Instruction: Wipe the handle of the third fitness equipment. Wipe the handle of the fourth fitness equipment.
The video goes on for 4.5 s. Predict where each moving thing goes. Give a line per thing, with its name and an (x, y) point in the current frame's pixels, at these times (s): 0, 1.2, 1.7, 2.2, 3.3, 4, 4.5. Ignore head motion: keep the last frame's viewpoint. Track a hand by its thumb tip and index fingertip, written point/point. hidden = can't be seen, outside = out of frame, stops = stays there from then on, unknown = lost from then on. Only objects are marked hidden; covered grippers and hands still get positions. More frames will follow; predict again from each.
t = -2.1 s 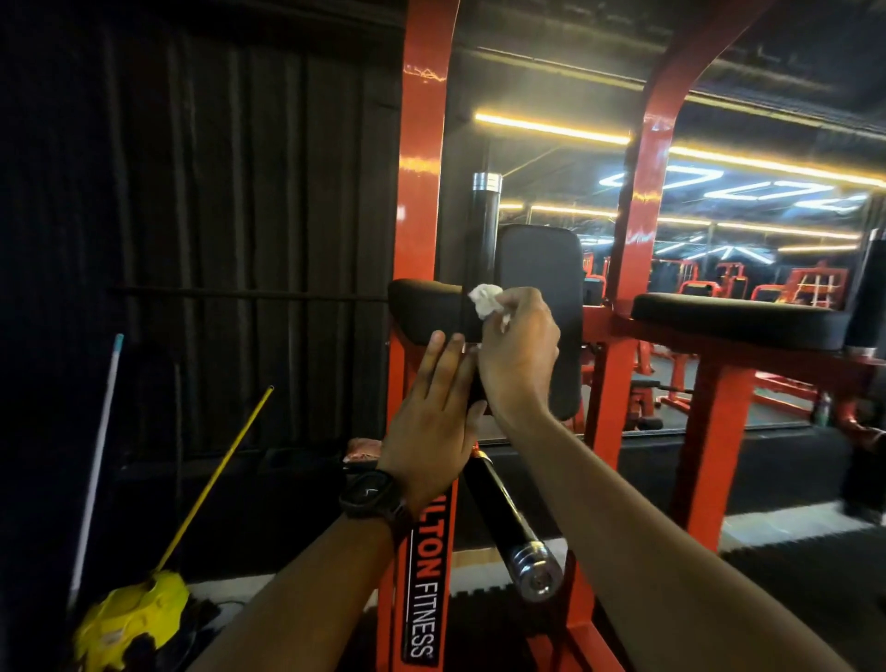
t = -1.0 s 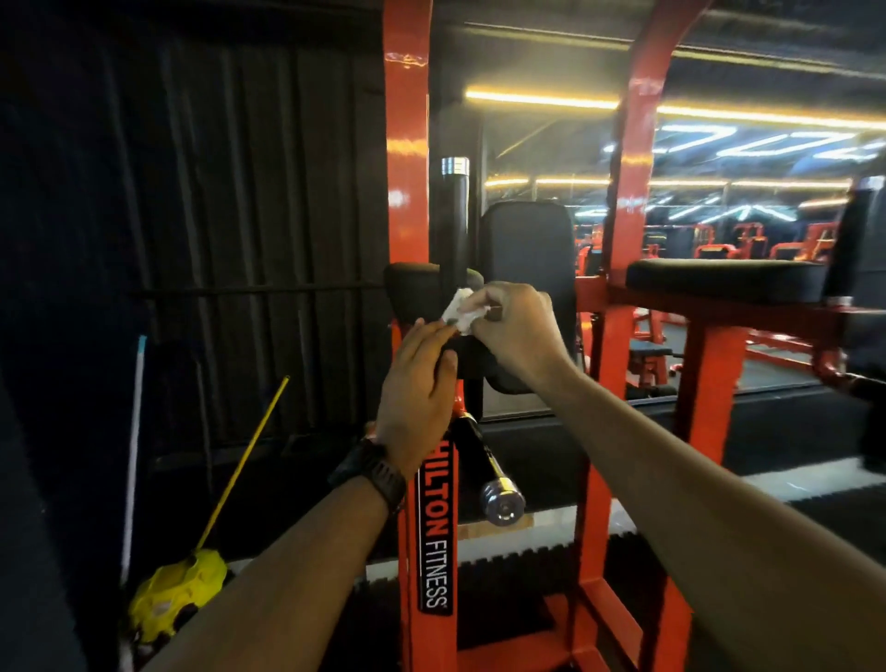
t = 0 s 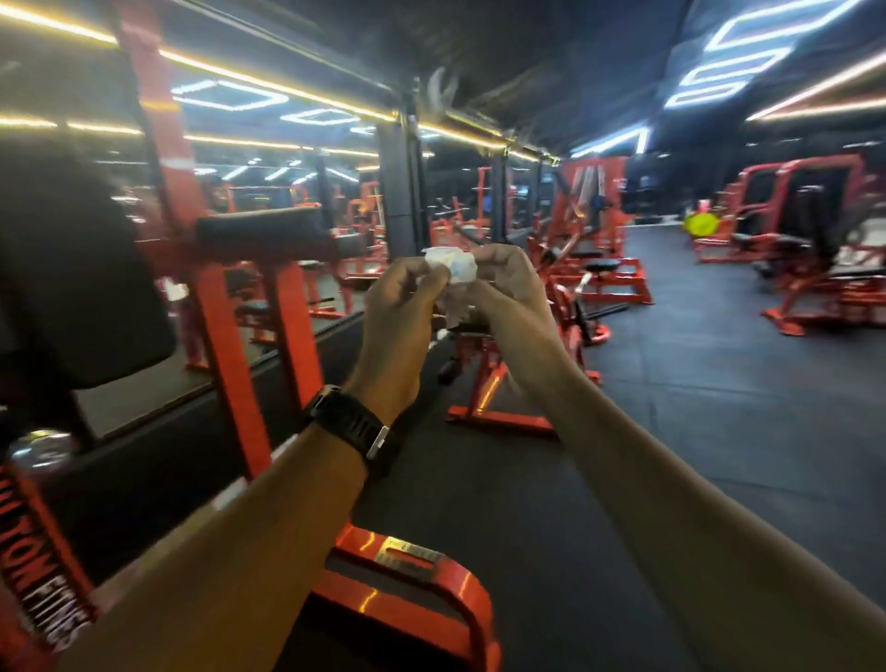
crumpled white wipe: (451, 265) (740, 284) (686, 259) (655, 239) (609, 215) (578, 182) (570, 185)
left hand: (439, 272)/(445, 273) (733, 282)/(737, 283) (679, 255)/(679, 257) (646, 234)/(647, 236) (606, 213)/(603, 212) (581, 196)/(576, 190) (579, 200)/(574, 191)
right hand: (451, 289)/(467, 265) (744, 285)/(742, 287) (686, 255)/(686, 256) (656, 234)/(654, 234) (610, 212)/(609, 208) (580, 186)/(578, 180) (571, 186)/(569, 183)

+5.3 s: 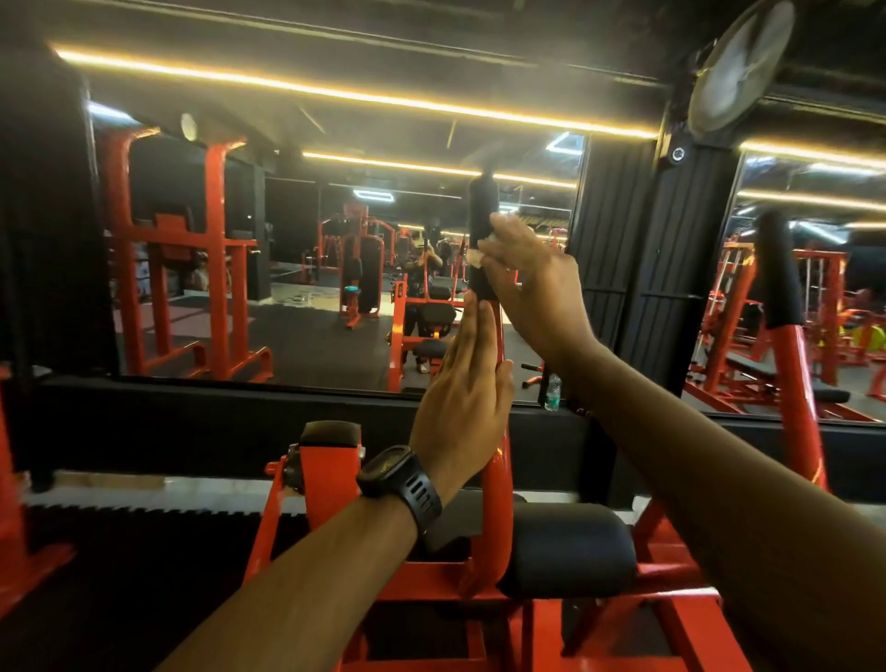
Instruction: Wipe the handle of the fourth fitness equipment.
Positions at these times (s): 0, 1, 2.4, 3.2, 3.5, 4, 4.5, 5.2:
crumpled white wipe: (476, 258) (474, 261) (486, 200) (508, 247) (505, 250) (485, 247) (472, 225) (457, 199)
right hand: (489, 252)/(482, 237) (481, 261)/(468, 247) (501, 192)/(487, 210) (513, 251)/(488, 262) (512, 257)/(493, 271) (489, 290)/(465, 269) (480, 282)/(453, 270) (471, 199)/(460, 183)

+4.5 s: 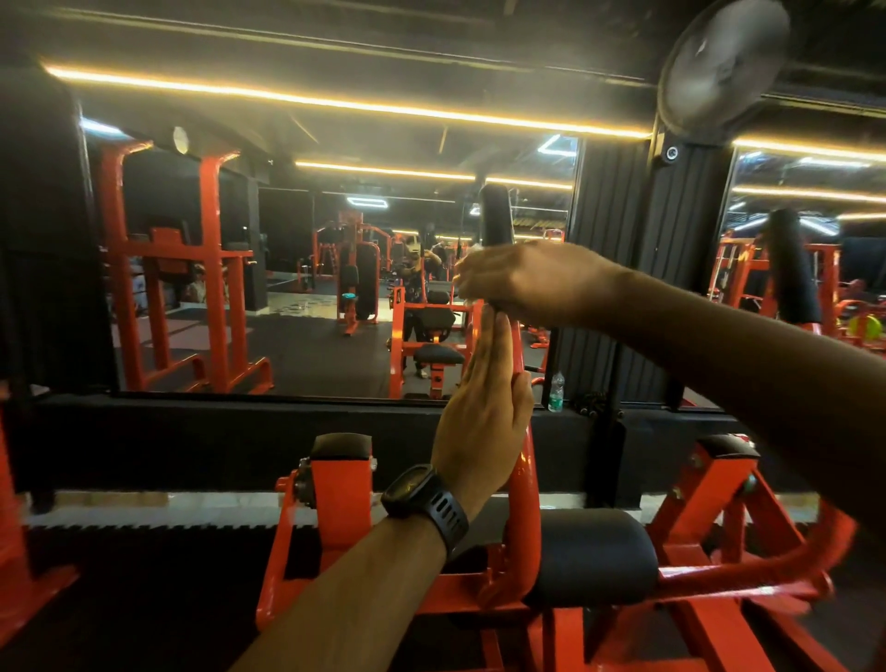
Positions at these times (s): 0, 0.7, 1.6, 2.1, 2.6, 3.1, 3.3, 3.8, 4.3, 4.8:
crumpled white wipe: (484, 236) (467, 210) (515, 214) (521, 267) (523, 288) (480, 263) (484, 266) hidden hidden hidden
right hand: (494, 293)/(466, 281) (482, 209)/(469, 193) (522, 223)/(498, 230) (522, 272)/(496, 274) (526, 290)/(509, 284) (497, 288)/(485, 274) (501, 276)/(482, 258) (483, 269)/(474, 258) (510, 258)/(480, 235) (467, 226)/(456, 200)

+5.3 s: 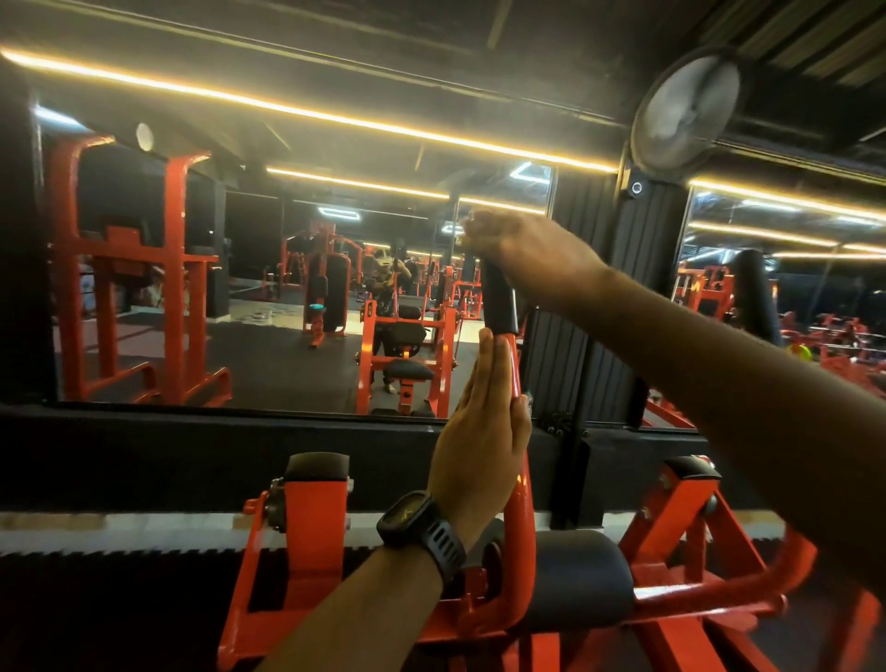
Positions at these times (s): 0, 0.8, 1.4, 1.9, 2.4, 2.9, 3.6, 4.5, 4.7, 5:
crumpled white wipe: hidden (495, 233) (500, 221) (522, 273) (506, 305) (474, 290) hidden (514, 222) (515, 224) (522, 257)
right hand: (498, 257)/(463, 225) (492, 244)/(504, 200) (509, 216)/(500, 222) (521, 264)/(512, 276) (515, 307)/(506, 295) (520, 318)/(485, 286) (513, 249)/(472, 218) (524, 238)/(511, 220) (520, 237)/(508, 224) (523, 267)/(507, 271)

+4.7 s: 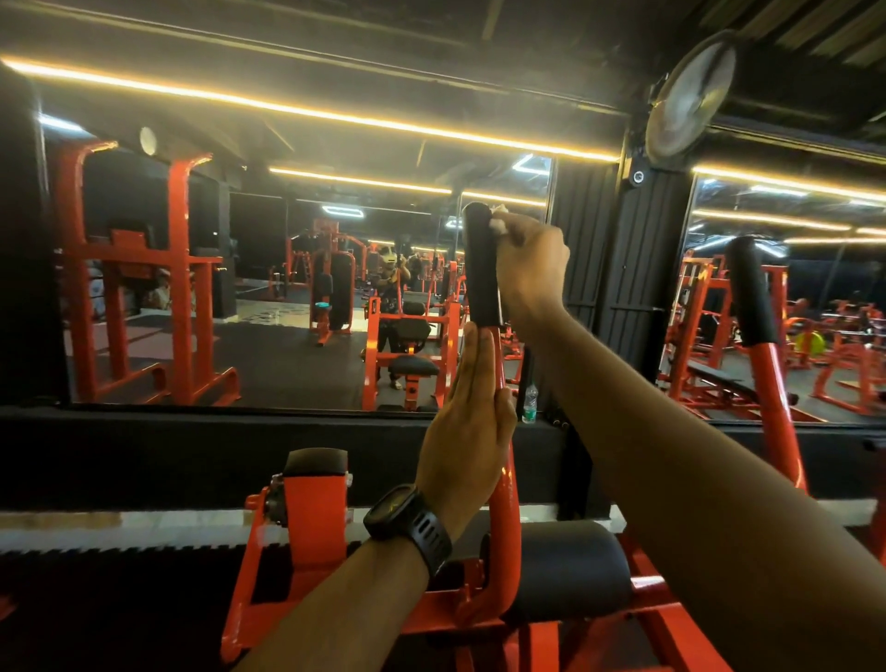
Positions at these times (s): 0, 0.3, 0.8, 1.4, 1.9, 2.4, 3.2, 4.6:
crumpled white wipe: (498, 218) (506, 250) (462, 283) (444, 285) (451, 244) (458, 196) (515, 278) outside
left hand: (511, 392)/(479, 331) (513, 395)/(484, 331) (514, 398)/(487, 330) (510, 393)/(482, 329) (508, 392)/(479, 330) (508, 392)/(480, 329) (507, 393)/(478, 333) (884, 445)/(873, 430)
right hand: (504, 230)/(492, 218) (507, 261)/(491, 265) (492, 352)/(477, 305) (500, 284)/(449, 272) (489, 256)/(457, 247) (474, 237)/(467, 204) (508, 290)/(488, 293) outside

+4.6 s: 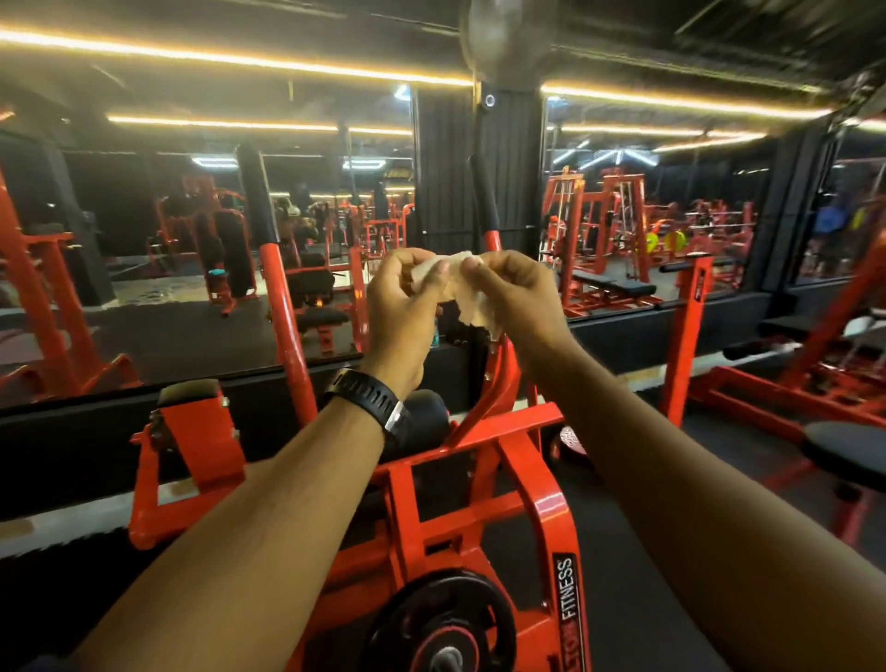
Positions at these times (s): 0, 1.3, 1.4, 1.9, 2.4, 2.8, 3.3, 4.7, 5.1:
crumpled white wipe: (460, 284) (518, 200) (508, 187) (487, 192) (478, 220) (479, 202) (486, 174) (487, 225) (481, 212)
left hand: (439, 265)/(431, 258) (503, 228)/(481, 206) (509, 238)/(481, 206) (509, 266)/(485, 224) stops
right hand: (472, 268)/(468, 271) (534, 185)/(537, 182) (527, 180)/(528, 176) (500, 196)/(490, 201) (492, 214)/(477, 203) (499, 207)/(479, 186) (493, 180)/(485, 166) (498, 240)/(489, 219) (502, 217)/(480, 208)

